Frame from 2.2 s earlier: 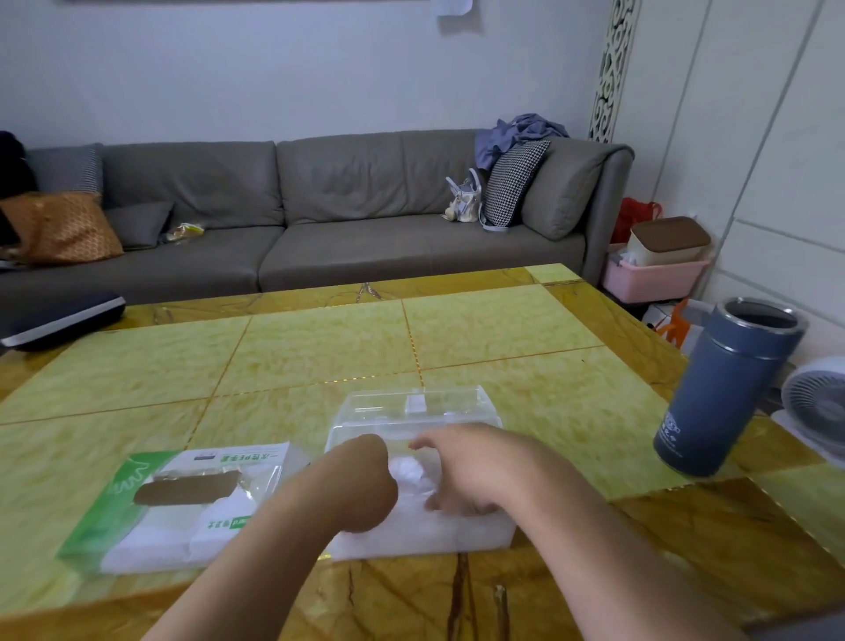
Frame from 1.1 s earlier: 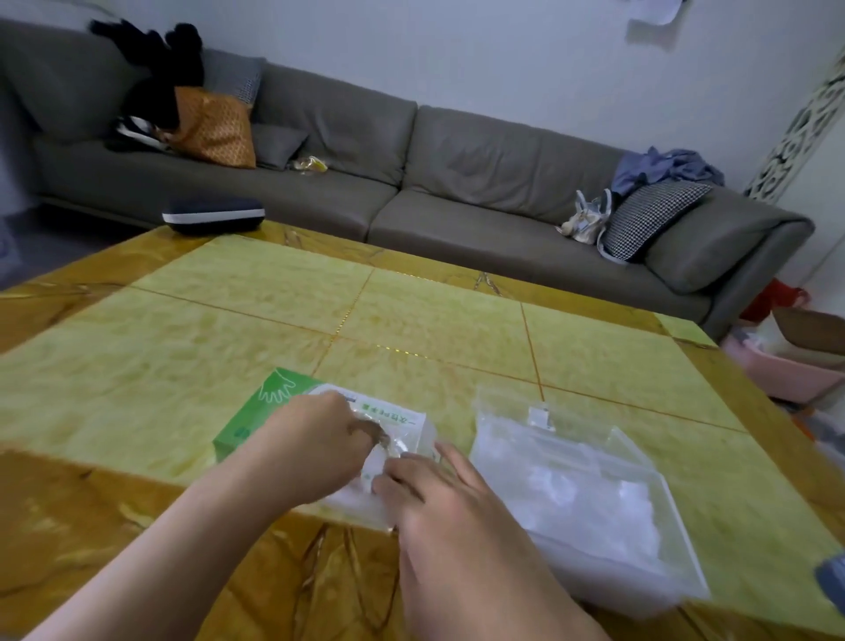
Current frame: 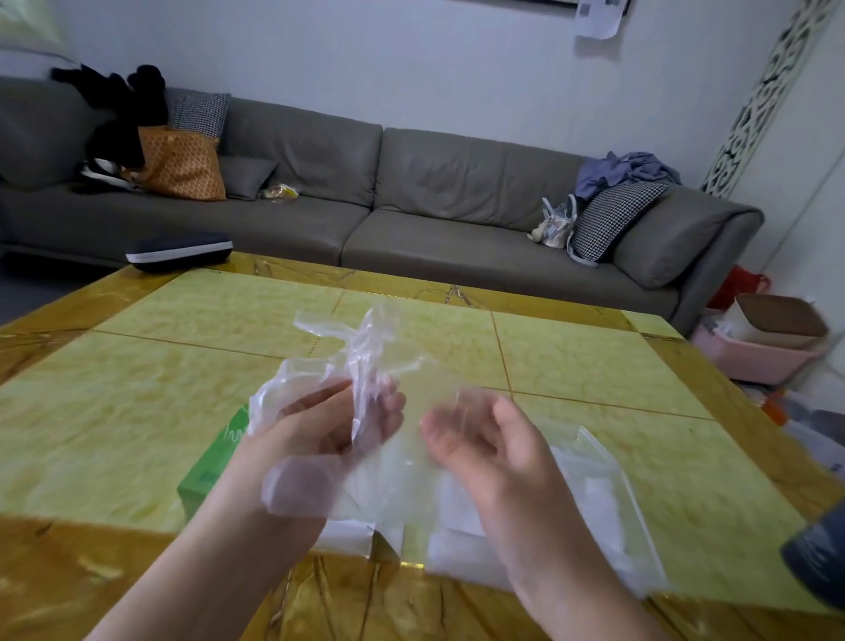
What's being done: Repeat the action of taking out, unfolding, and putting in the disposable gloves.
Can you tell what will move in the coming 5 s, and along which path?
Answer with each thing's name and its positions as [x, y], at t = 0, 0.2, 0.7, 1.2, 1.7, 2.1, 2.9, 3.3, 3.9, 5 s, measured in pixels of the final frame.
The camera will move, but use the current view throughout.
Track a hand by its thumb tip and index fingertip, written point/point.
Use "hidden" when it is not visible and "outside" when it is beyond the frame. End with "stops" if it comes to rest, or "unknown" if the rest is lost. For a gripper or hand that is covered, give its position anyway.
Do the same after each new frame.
clear disposable glove: [363, 416] [401, 424] [446, 407] [455, 411] [433, 432] [444, 442] [445, 448] [534, 436] [560, 494] [553, 513]
left hand: [369, 412]/[372, 389] [363, 374]/[413, 387] [380, 422]/[398, 419] [356, 375]/[379, 381] [337, 360]/[351, 379] [304, 340]/[358, 408] [341, 373]/[356, 352] [450, 382]/[480, 361] [565, 512]/[558, 425] [565, 490]/[580, 464]
right hand: [415, 423]/[435, 403] [481, 418]/[481, 429] [531, 411]/[532, 425] [550, 418]/[553, 430] [529, 432]/[531, 438] [531, 432]/[539, 444] [521, 443]/[533, 452] [596, 441]/[601, 440] [611, 478]/[632, 483] [563, 534]/[537, 493]

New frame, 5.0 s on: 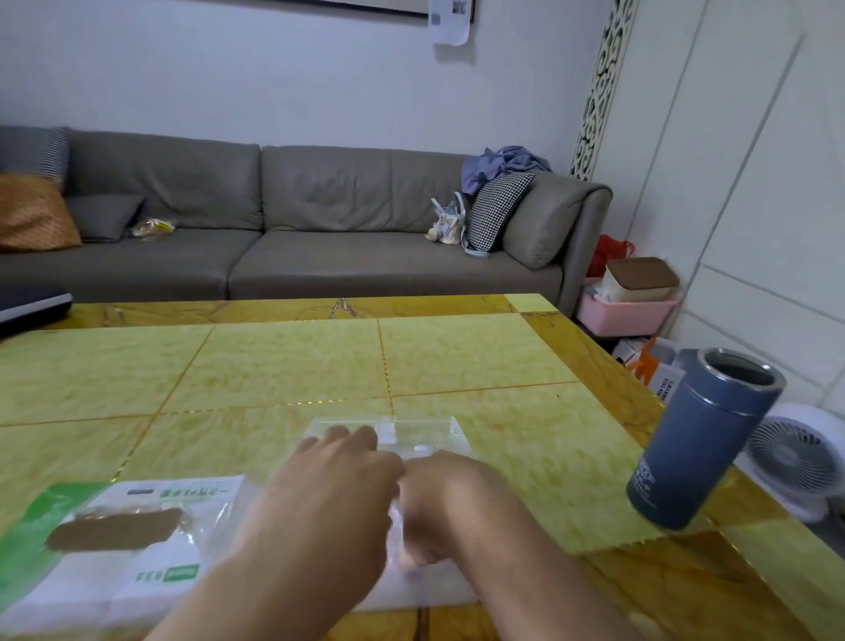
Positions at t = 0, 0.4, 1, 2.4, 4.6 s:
left hand: [391, 495]/[409, 463] [361, 530]/[349, 498] [353, 545]/[345, 518] [141, 560]/[143, 583] outside/[172, 440]
right hand: [414, 535]/[397, 498] [421, 545]/[404, 507] [429, 540]/[404, 499] outside/[180, 589] [326, 421]/[303, 436]

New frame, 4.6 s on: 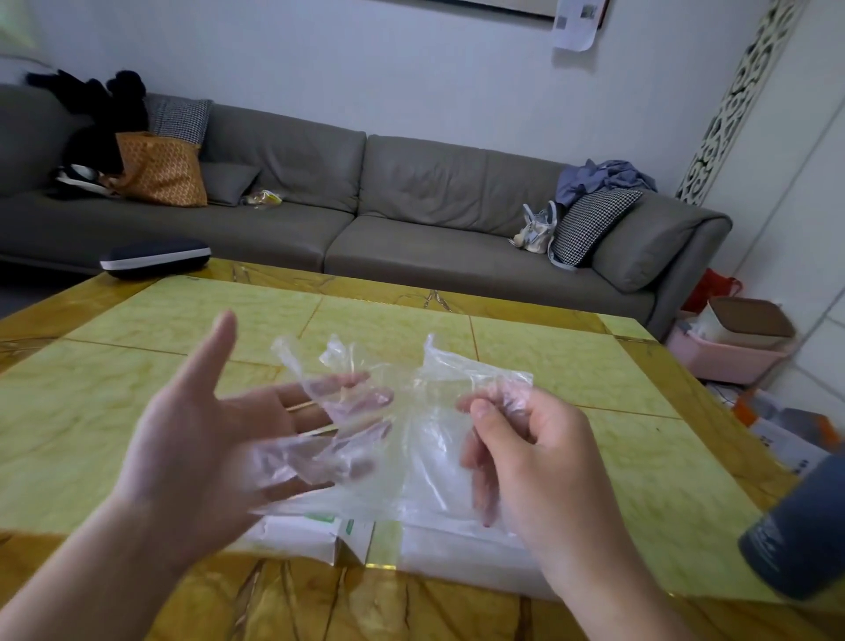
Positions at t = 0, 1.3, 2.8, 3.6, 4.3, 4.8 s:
clear disposable glove: [403, 436] [393, 485] [533, 478] [528, 504] [507, 505] [495, 512]
left hand: [251, 315]/[361, 394] [362, 408]/[381, 326] [551, 426]/[579, 415] [505, 527]/[502, 489] [509, 489]/[521, 452] [470, 528]/[456, 467]
right hand: [489, 406]/[469, 415] [445, 441]/[424, 455] [574, 458]/[578, 485] [585, 476]/[592, 418] [530, 532]/[506, 477] [533, 548]/[509, 499]

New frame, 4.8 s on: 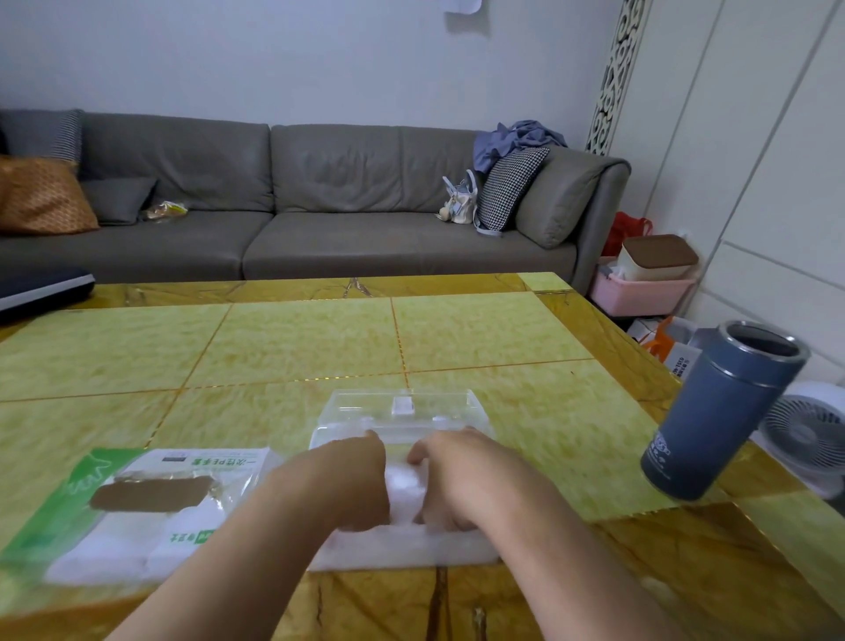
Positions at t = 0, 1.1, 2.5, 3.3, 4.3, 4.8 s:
clear disposable glove: hidden hidden [170, 493] [154, 427] [280, 483] [310, 480]
left hand: [379, 511]/[365, 454] [362, 500]/[362, 489] [145, 471]/[148, 486] [75, 383]/[74, 363] [258, 456]/[258, 440] [245, 442]/[247, 453]
right hand: [441, 515]/[421, 472] [448, 509]/[447, 494] [220, 587]/[189, 533] [248, 435]/[268, 401] [288, 430]/[302, 422] [341, 400]/[345, 402]

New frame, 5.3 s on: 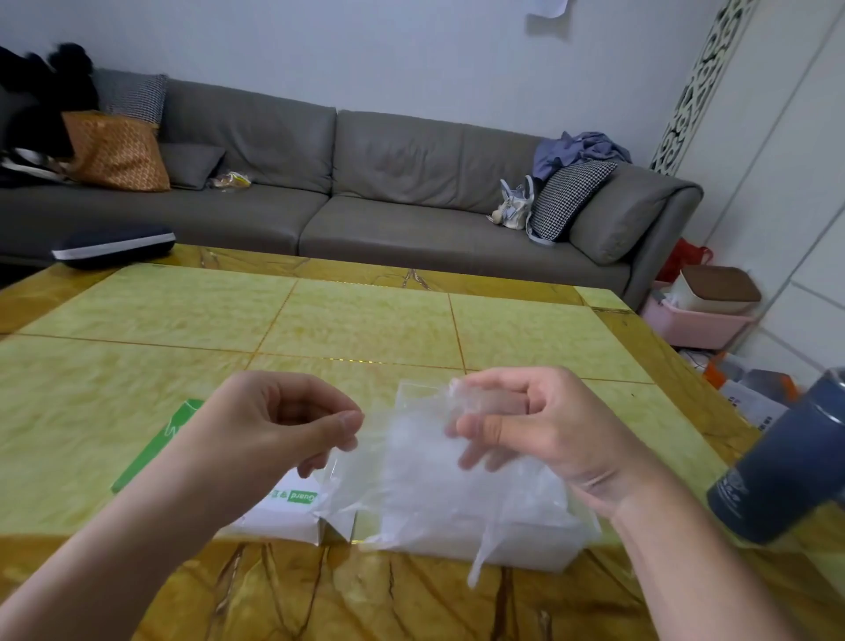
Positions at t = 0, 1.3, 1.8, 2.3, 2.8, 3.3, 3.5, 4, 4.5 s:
clear disposable glove: [422, 469] [430, 398] [454, 388] [474, 378] [508, 451] [505, 465] [509, 473] [498, 481] [484, 485]
left hand: [358, 420]/[362, 423] [347, 401]/[360, 420] [366, 402]/[352, 421] [424, 433]/[433, 460] [536, 397]/[513, 450] [498, 500]/[486, 427] [494, 510]/[482, 436] [514, 514]/[485, 453] [448, 469]/[448, 453]
right hand: [459, 427]/[459, 389] [527, 357]/[502, 373] [548, 351]/[521, 364] [564, 344]/[540, 364] [566, 416]/[558, 441] [571, 434]/[571, 442] [590, 442]/[582, 438] [542, 507]/[527, 494] [526, 507]/[493, 478]

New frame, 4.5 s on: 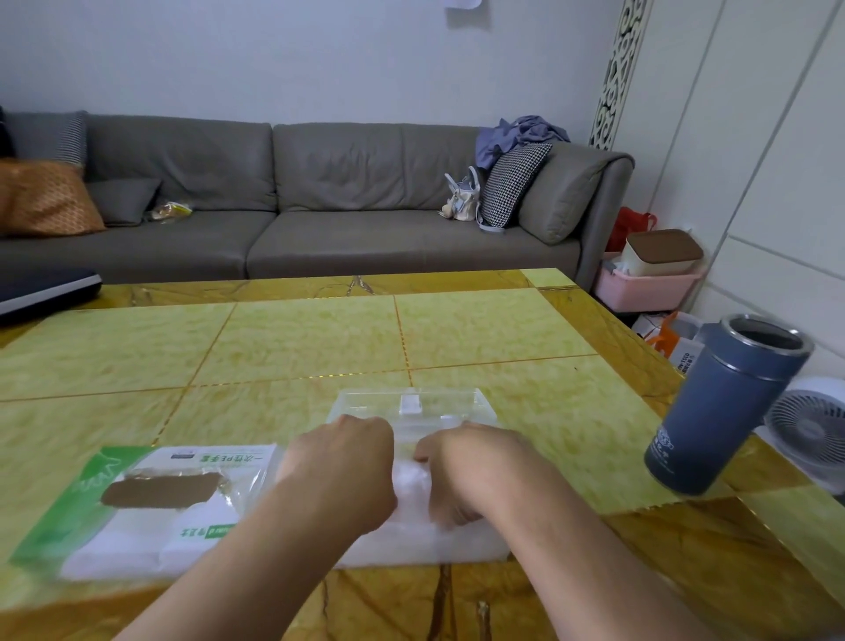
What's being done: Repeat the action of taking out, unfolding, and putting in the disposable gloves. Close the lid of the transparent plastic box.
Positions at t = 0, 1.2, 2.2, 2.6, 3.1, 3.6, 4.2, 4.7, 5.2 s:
clear disposable glove: [412, 486] [415, 490] [336, 475] [336, 475] [412, 470] [403, 480] [403, 475] [398, 465] [398, 465]
left hand: [372, 476]/[366, 461] [353, 499]/[349, 505] [218, 513]/[192, 534] [204, 455]/[186, 478] [400, 476]/[387, 449] [347, 494]/[376, 468] [341, 479]/[369, 461] [326, 456]/[385, 428] [316, 436]/[332, 448]
right hand: [453, 501]/[426, 476] [446, 511]/[421, 454] [360, 436]/[341, 442] [464, 377]/[427, 385] [432, 487]/[412, 435] [469, 495]/[465, 500] [453, 483]/[443, 476] [454, 462]/[432, 446] [484, 417]/[475, 420]

